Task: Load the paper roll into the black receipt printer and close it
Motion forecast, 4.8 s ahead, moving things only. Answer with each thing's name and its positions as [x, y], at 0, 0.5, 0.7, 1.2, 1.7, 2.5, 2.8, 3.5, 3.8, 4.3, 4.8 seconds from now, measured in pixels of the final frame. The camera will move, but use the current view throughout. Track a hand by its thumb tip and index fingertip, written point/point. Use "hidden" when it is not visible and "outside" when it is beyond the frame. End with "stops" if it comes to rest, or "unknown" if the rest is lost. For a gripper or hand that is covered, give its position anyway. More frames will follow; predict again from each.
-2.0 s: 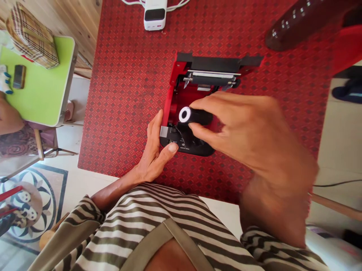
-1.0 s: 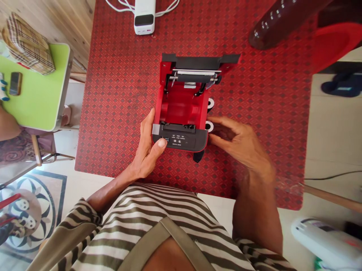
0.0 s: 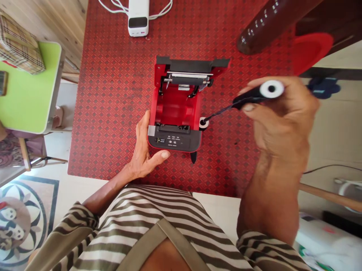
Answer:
black paper roll with white core: [261, 92] [200, 108] [182, 114] [174, 109] [174, 112] [171, 108] [174, 111] stops
left hand: [165, 165]/[147, 114] [155, 170]/[151, 127] [166, 166]/[161, 134] [167, 150]/[163, 128] [171, 136]/[166, 129] [161, 122]/[162, 127] [164, 122]/[161, 129] [170, 123]/[171, 125] [170, 131]/[171, 129] [169, 147]/[175, 137] [168, 150]/[177, 140]

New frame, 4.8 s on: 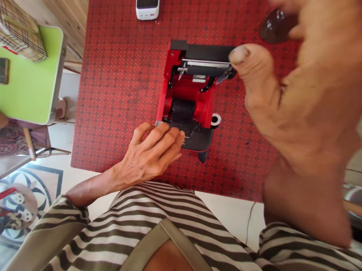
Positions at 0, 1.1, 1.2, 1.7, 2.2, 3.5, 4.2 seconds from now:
black and red receipt printer with hinged lid: [191, 96] [190, 108] [189, 108] [189, 110] [190, 110] [188, 111] [189, 102]
left hand: [175, 148]/[185, 137] [175, 147]/[185, 137] [174, 147]/[184, 137] [173, 131]/[172, 114] [169, 116]/[161, 92] [160, 129]/[158, 101] [161, 125]/[160, 100]
right hand: [235, 50]/[210, 46] [196, 131]/[188, 124] [195, 132]/[187, 125] [199, 132]/[188, 123] [202, 132]/[193, 125] [211, 142]/[205, 132] [212, 141]/[206, 135]

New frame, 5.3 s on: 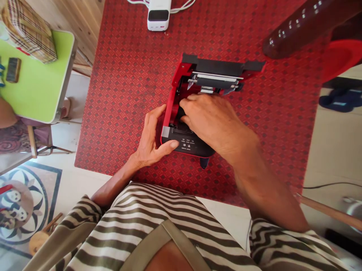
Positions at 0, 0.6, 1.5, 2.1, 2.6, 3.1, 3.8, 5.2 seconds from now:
black paper roll with white core: [221, 129] [221, 129] [221, 129] [221, 127] [285, 134] [191, 115] stops
black paper roll with white core: [183, 111] [269, 96] [232, 98] stops
left hand: [175, 151]/[167, 106] [175, 149]/[166, 106] [173, 148]/[166, 105] [173, 148]/[165, 105] [172, 153]/[163, 105] [192, 167]/[187, 138] [176, 129]/[183, 130] [187, 129]/[191, 129]
right hand: [184, 109]/[178, 114] [235, 110]/[246, 91] [218, 100]/[224, 97] [209, 134]/[212, 120] [243, 138]/[250, 121] [198, 120]/[187, 117] [196, 116]/[188, 116] [196, 132]/[190, 138]

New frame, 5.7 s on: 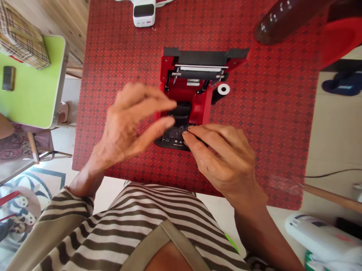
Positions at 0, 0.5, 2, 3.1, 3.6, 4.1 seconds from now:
black and red receipt printer with hinged lid: [187, 99] [185, 104] [183, 113] [185, 114] [185, 113] [186, 102]
left hand: [175, 124]/[177, 107] [209, 50]/[184, 73] [172, 153]/[175, 100] [159, 128]/[157, 107] stops
right hand: [193, 142]/[173, 138] [175, 154]/[176, 137] [203, 146]/[212, 119] unknown

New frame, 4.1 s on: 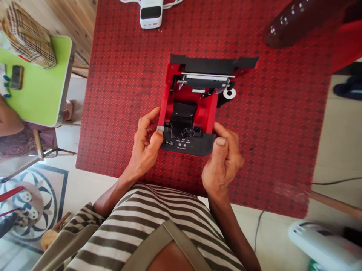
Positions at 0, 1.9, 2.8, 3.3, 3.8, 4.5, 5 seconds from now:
black paper roll with white core: [184, 111] hidden [217, 137] stops
black paper roll with white core: [227, 96] [227, 96] [227, 96] [230, 94] [216, 147] [180, 111] [181, 109]
left hand: [162, 130]/[162, 109] [158, 132]/[159, 109] [157, 132]/[160, 110] [158, 132]/[159, 109] [159, 132]/[160, 109] [152, 138]/[155, 118] [154, 129]/[159, 119]

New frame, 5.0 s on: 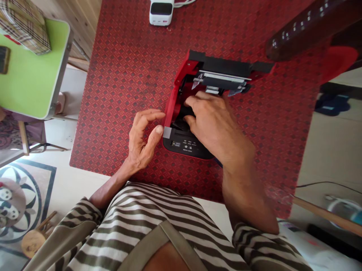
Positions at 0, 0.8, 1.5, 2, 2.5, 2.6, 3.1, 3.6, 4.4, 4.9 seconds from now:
black and red receipt printer with hinged lid: [199, 104] [199, 104] [199, 104] [199, 104] [199, 104] [200, 105] [197, 116] [197, 117] stops
black paper roll with white core: [187, 111] [190, 115] [193, 117] [193, 117] [192, 116] [192, 116] hidden hidden hidden hidden
left hand: [161, 129]/[166, 119] [189, 133]/[175, 123] [186, 161]/[190, 139] [187, 160]/[190, 145] [184, 159]/[192, 145] [183, 158]/[192, 145] [182, 157]/[190, 144] [183, 157]/[190, 145] [167, 136]/[161, 111] [167, 132]/[165, 111]
right hand: [181, 106]/[176, 114] [185, 126]/[176, 135] [196, 144]/[182, 142] [199, 148]/[191, 147] [296, 65]/[311, 0] [248, 62]/[235, 45] [207, 130]/[194, 129] [202, 139]/[187, 132] [233, 140]/[232, 127] [220, 146]/[220, 132]

